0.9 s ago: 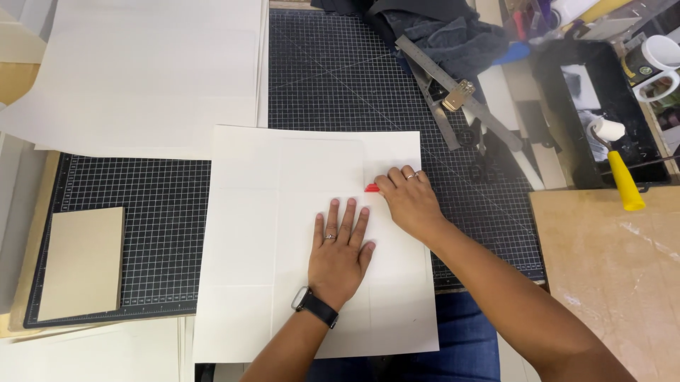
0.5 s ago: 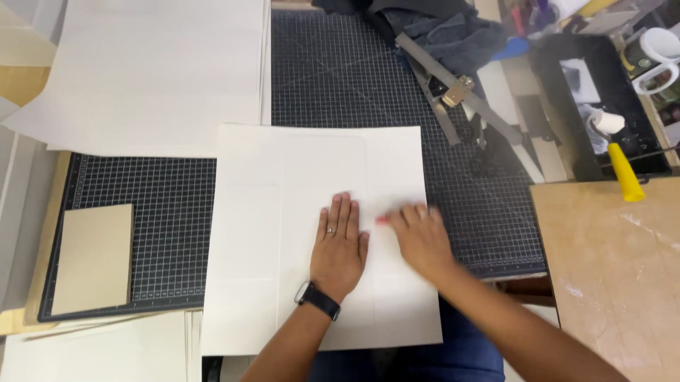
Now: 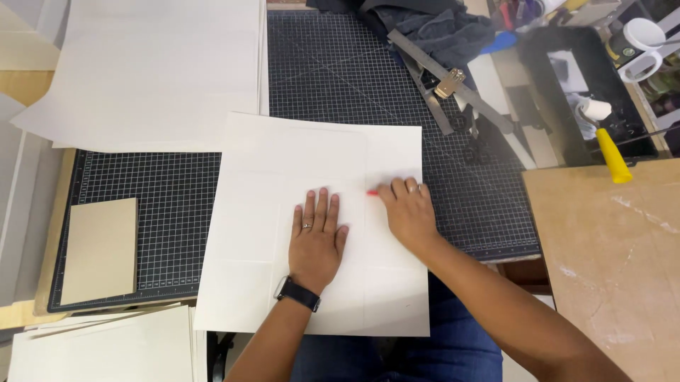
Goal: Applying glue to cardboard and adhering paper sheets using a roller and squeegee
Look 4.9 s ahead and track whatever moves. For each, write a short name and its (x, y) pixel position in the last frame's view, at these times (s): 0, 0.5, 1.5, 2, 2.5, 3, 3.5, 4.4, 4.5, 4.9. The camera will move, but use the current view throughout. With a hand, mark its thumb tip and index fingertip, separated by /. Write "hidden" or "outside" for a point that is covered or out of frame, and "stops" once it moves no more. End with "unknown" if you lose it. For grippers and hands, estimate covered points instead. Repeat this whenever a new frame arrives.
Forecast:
red plastic squeegee: (376, 192) (369, 254) (362, 249) (388, 242) (401, 247) (407, 266) (423, 207) (324, 239) (322, 195) (326, 245)
large white paper-covered board: (317, 226) (317, 226) (317, 226) (317, 226) (317, 226) (317, 226) (328, 228) (357, 218) stops
left hand: (347, 228)/(336, 197) (346, 227)/(336, 197) (346, 226)/(336, 197) (346, 230)/(337, 200) (347, 228)/(337, 198) (346, 232)/(333, 201) (346, 257)/(318, 226) (287, 261)/(283, 232) stops
right hand: (385, 199)/(383, 195) (382, 259)/(376, 254) (371, 256)/(363, 249) (400, 250)/(395, 250) (410, 253)/(406, 251) (413, 275)/(411, 265) (424, 217)/(431, 198) (346, 238)/(328, 234) (339, 197)/(322, 192) (344, 244)/(323, 241)

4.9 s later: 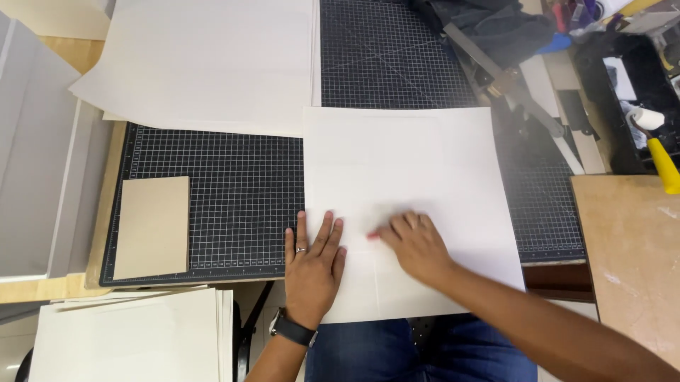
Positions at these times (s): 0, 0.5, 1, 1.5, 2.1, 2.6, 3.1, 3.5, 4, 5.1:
red plastic squeegee: (376, 236) (375, 253) (381, 249) (369, 244) (365, 161) (372, 171) (378, 162) (376, 182) (376, 230) (572, 211)
large white paper-covered board: (407, 211) (407, 211) (407, 211) (407, 211) (407, 211) (407, 211) (407, 211) (407, 211) (407, 211) (414, 227)
left hand: (344, 249)/(340, 220) (339, 247)/(341, 220) (329, 239)/(336, 216) (329, 240)/(336, 216) (330, 239)/(336, 215) (329, 238)/(337, 215) (328, 237)/(336, 214) (329, 237)/(336, 214) (330, 235)/(337, 212) (312, 260)/(300, 240)
right hand: (395, 236)/(373, 231) (387, 251)/(381, 248) (386, 241)/(383, 242) (374, 235)/(373, 236) (371, 167)/(371, 162) (383, 179)/(378, 175) (388, 172)/(386, 166) (386, 192)/(380, 185) (388, 238)/(382, 232) (466, 231)/(474, 202)

